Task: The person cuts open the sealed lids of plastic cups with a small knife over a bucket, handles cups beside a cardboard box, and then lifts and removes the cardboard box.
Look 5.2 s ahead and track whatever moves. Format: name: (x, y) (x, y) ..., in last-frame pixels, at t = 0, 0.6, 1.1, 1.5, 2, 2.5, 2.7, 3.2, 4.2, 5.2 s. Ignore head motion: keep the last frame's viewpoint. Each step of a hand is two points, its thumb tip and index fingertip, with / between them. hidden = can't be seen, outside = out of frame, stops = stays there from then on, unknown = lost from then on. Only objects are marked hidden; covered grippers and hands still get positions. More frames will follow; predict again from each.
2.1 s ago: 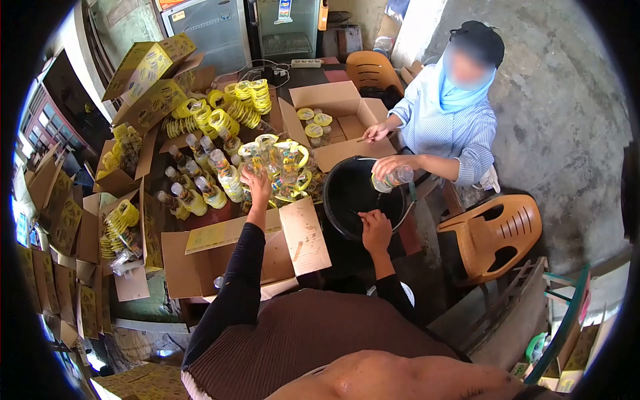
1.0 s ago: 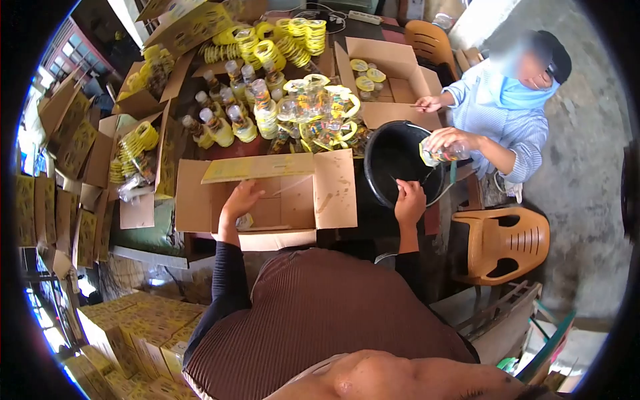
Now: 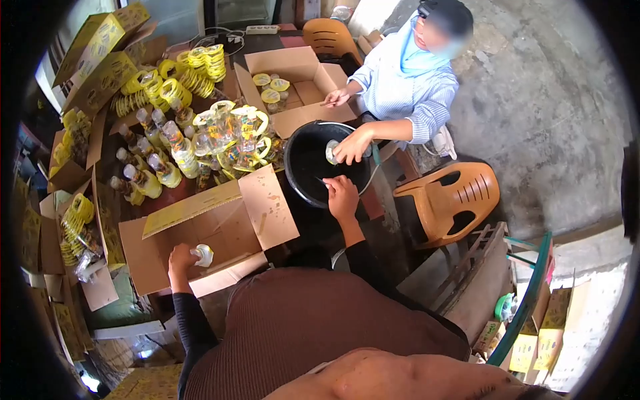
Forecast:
clear plastic cup with yellow lid: (202, 255) (198, 245) (198, 245) (198, 245) (198, 245) (198, 245) (198, 245) (198, 245) (199, 242) (245, 224)
clear packet of straws: hidden hidden hidden (163, 241) (88, 273) (89, 270) stops
left hand: (195, 257)/(192, 248) (224, 255)/(222, 251) (228, 257)/(224, 253) (156, 234)/(158, 231) (85, 270)/(80, 275) (97, 258)/(96, 263) (102, 258)/(99, 266) (158, 233)/(153, 230) (200, 237)/(186, 232) (228, 230)/(227, 213)

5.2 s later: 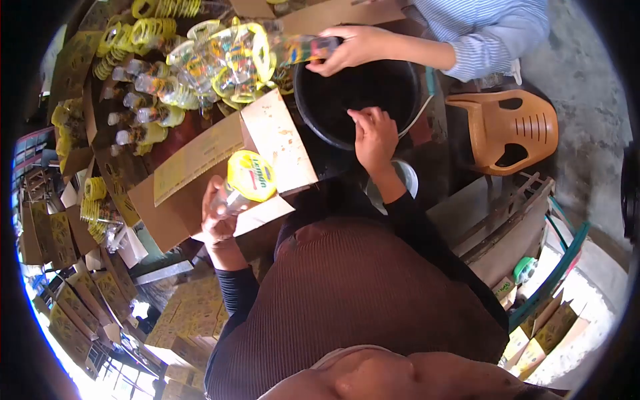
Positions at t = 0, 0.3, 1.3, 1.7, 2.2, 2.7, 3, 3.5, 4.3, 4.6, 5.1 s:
small knife: (349, 111) (348, 115) (414, 123) (380, 115) (367, 111) (382, 116) (374, 118) (372, 108) (405, 123) stops
clear plastic cup with yellow lid: (243, 184) (297, 166) (351, 108) (354, 109) (354, 108) (354, 107) (356, 110) (359, 110) (347, 108) (343, 116) (342, 128)
left hand: (219, 207)/(221, 174) (265, 190)/(271, 164) (371, 121)/(359, 88) (371, 119)/(360, 92) (366, 116)/(356, 89) (364, 116)/(355, 91) (368, 121)/(358, 93) (365, 122)/(358, 95) (349, 119)/(335, 89) (336, 124)/(329, 105) (336, 134)/(335, 118)
right hand: (357, 119)/(352, 108) (358, 119)/(352, 112) (435, 132)/(431, 124) (397, 120)/(388, 112) (383, 113)/(371, 104) (403, 117)/(393, 112) (388, 120)/(378, 114) (391, 106)/(383, 103) (425, 124)/(419, 119) stops

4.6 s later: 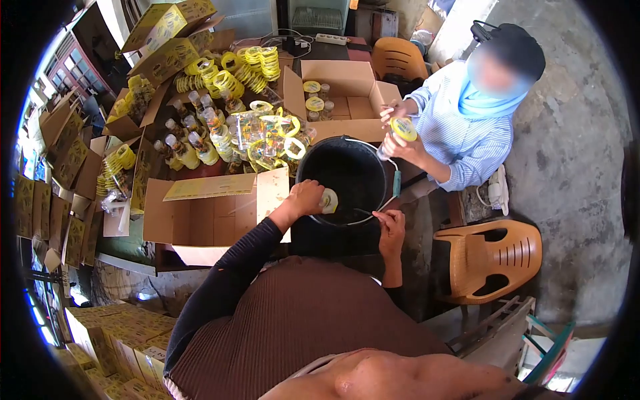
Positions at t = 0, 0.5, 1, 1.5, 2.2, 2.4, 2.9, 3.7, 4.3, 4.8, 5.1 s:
small knife: (366, 212) (367, 215) (360, 214) (361, 215) (364, 216) (364, 216) (365, 214) (365, 215) (369, 215) (392, 238) (377, 244)
clear plastic cup with yellow lid: (326, 201) (320, 202) (317, 193) (319, 200) (308, 194) (260, 148) (258, 147) (250, 119) (255, 122) (244, 134) hidden
left hand: (320, 205)/(319, 190) (316, 206)/(318, 193) (310, 201)/(315, 188) (309, 205)/(315, 193) (300, 202)/(297, 186) (269, 152)/(258, 140) (266, 147)/(255, 144) (258, 116)/(245, 109) (262, 125)/(253, 112) (255, 133)/(242, 122) (255, 162)/(242, 149)
right hand: (380, 216)/(375, 209) (382, 219)/(378, 213) (373, 217)/(369, 211) (373, 220)/(368, 213) (374, 222)/(371, 215) (374, 222)/(372, 215) (375, 222)/(374, 214) (376, 222)/(375, 214) (377, 224)/(375, 217) (392, 241)/(391, 235) (378, 244)/(378, 241)

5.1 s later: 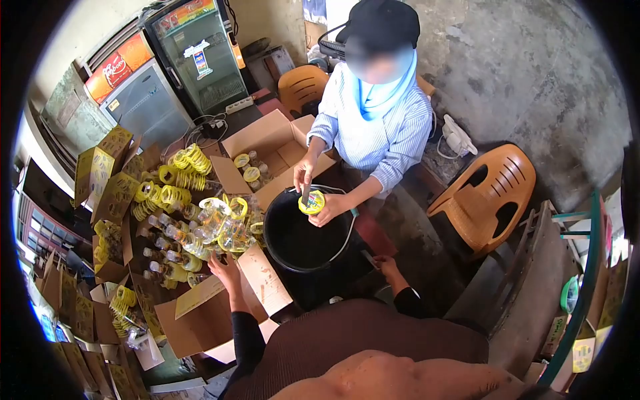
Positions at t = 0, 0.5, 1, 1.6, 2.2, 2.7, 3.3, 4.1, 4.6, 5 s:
open cardboard box with stained flap: (222, 308) (222, 308) (222, 308) (217, 319) (222, 330) (230, 330) (234, 332) (219, 331) (216, 327) (343, 356)
small knife: (370, 259) (359, 256) stops
left hand: (228, 252)/(212, 247) (232, 281)/(218, 273) (219, 317)/(202, 315) (213, 336)/(187, 346) (211, 343)/(186, 341) (214, 343)/(187, 340) (219, 347)/(193, 343) (196, 344)/(172, 337) (174, 330)/(148, 318) (239, 346)/(202, 318)
right hand: (373, 258)/(372, 255) (362, 255)/(362, 252) (349, 267)/(348, 263) (274, 301)/(276, 300) (283, 321)/(283, 318) (294, 318)/(293, 316) (287, 332)/(288, 327) (267, 341)/(273, 336) (267, 363)/(276, 344) (423, 399)/(426, 380)

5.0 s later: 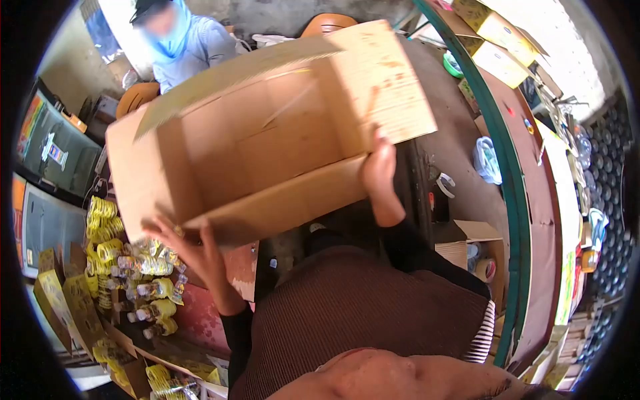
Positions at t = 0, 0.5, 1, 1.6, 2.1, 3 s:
open cardboard box with stained flap: (265, 135) (532, 109) (538, 120) (519, 102) (516, 89) (516, 89)
left hand: (200, 215)/(155, 212) (264, 179)/(245, 155) (262, 175)/(250, 153) (251, 182)/(234, 164) (241, 217)/(227, 206) (259, 297)/(259, 295)
right hand: (374, 132)/(363, 129) (572, 201)/(565, 187) (569, 175)/(565, 170) (552, 134)/(549, 158) (428, 71)/(442, 66) (280, 225)/(275, 222)

